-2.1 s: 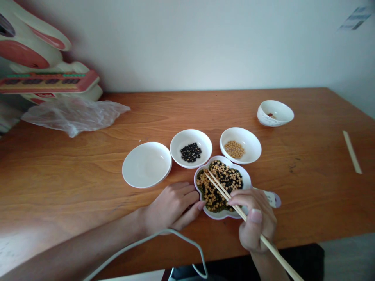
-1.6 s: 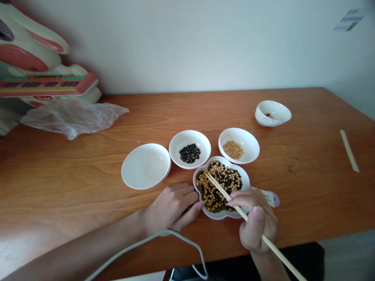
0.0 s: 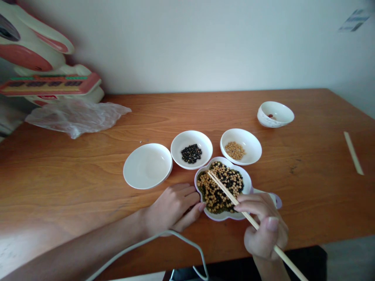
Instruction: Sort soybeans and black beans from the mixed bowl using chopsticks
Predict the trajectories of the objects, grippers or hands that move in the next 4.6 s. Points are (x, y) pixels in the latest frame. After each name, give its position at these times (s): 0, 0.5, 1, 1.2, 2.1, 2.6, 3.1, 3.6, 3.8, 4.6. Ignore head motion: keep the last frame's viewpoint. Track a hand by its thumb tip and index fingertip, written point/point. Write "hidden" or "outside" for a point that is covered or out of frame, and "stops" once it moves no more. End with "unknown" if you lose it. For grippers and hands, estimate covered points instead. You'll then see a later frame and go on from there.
pair of wooden chopsticks: (253, 222) (279, 216) (272, 216) (256, 223) (252, 223) (252, 224) (250, 222) (249, 220) (249, 220) (257, 221)
right hand: (269, 220)/(238, 212) (314, 226)/(268, 202) (305, 226)/(260, 206) (288, 236)/(244, 215) (258, 213)/(233, 210) (269, 228)/(234, 210) (252, 210)/(231, 206) (255, 212)/(234, 205) (250, 210)/(232, 203) (270, 216)/(240, 205)

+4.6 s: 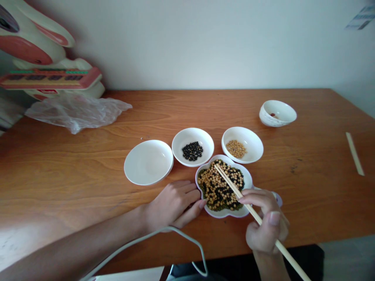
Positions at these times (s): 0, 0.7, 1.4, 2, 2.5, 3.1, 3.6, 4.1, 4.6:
pair of wooden chopsticks: (258, 219) (250, 216) (256, 217) (275, 212) (254, 218) (250, 217) (255, 220) (251, 218) (250, 216)
right hand: (271, 214)/(240, 203) (251, 202)/(232, 197) (263, 207)/(238, 200) (300, 214)/(265, 197) (276, 224)/(241, 207) (250, 205)/(233, 199) (259, 211)/(236, 201) (251, 203)/(233, 197) (249, 201)/(232, 196)

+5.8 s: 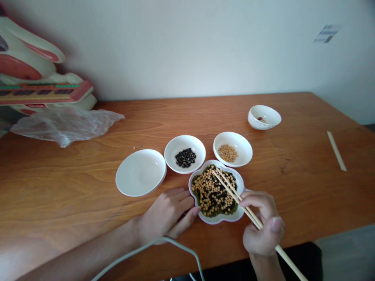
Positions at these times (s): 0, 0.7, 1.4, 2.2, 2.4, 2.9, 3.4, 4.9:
pair of wooden chopsticks: (255, 221) (257, 221) (255, 220) (259, 220) (268, 219) (257, 216) (250, 214) (256, 216)
right hand: (276, 222)/(240, 207) (272, 216)/(241, 205) (271, 214)/(239, 203) (296, 237)/(246, 211) (315, 247)/(256, 210) (269, 213)/(239, 200) (254, 204)/(235, 198) (295, 234)/(245, 208)

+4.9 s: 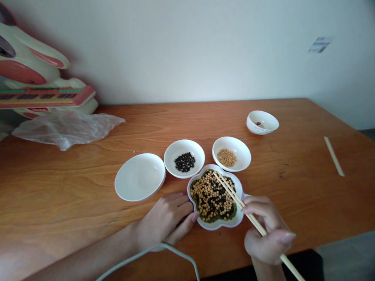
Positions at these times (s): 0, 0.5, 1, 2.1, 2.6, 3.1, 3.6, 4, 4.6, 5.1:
pair of wooden chopsticks: (255, 222) (267, 219) (268, 220) (249, 230) (253, 229) (249, 234) (243, 228) (239, 226) (241, 226) (272, 211)
left hand: (196, 215)/(191, 223) (195, 214)/(191, 221) (194, 216)/(197, 206) (203, 226)/(189, 222) (202, 225)/(192, 221) stops
right hand: (293, 241)/(244, 214) (309, 241)/(256, 206) (304, 230)/(253, 208) (282, 241)/(238, 227) (280, 235)/(238, 219) (267, 239)/(230, 224) (265, 231)/(230, 224) (276, 241)/(232, 227) (275, 238)/(232, 226) (323, 244)/(260, 204)

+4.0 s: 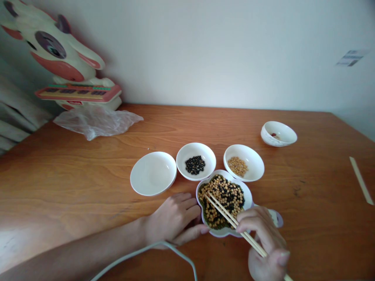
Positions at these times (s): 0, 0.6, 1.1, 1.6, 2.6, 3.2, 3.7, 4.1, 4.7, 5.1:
pair of wooden chopsticks: (248, 238) (251, 238) (287, 229) (268, 234) (261, 235) (263, 234) (262, 239) (264, 234) (265, 222) (264, 211)
right hand: (291, 261)/(240, 238) (290, 258)/(240, 237) (347, 276)/(273, 219) (322, 274)/(260, 230) (274, 219)/(237, 224) (268, 213)/(237, 222) (272, 221)/(235, 223) (269, 215)/(236, 218) (264, 199)/(237, 210) (275, 191)/(238, 205)

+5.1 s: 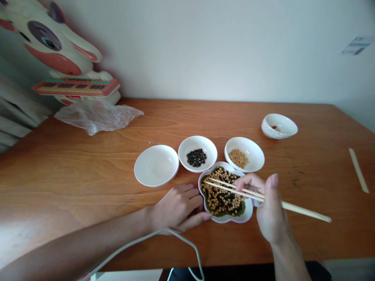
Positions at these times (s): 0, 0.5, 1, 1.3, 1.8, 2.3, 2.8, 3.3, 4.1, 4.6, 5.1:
pair of wooden chopsticks: (264, 199) (260, 196) (262, 196) (269, 203) (290, 217) (289, 222) (263, 215) (259, 219) (259, 221) (258, 219) (267, 220)
right hand: (274, 179)/(239, 194) (264, 175)/(237, 192) (267, 175)/(238, 193) (278, 184)/(242, 196) (326, 223)/(265, 197) (322, 215)/(261, 205) (271, 197)/(238, 205) (259, 199)/(234, 206) (253, 202)/(233, 207) (250, 200)/(233, 206) (269, 201)/(239, 209)

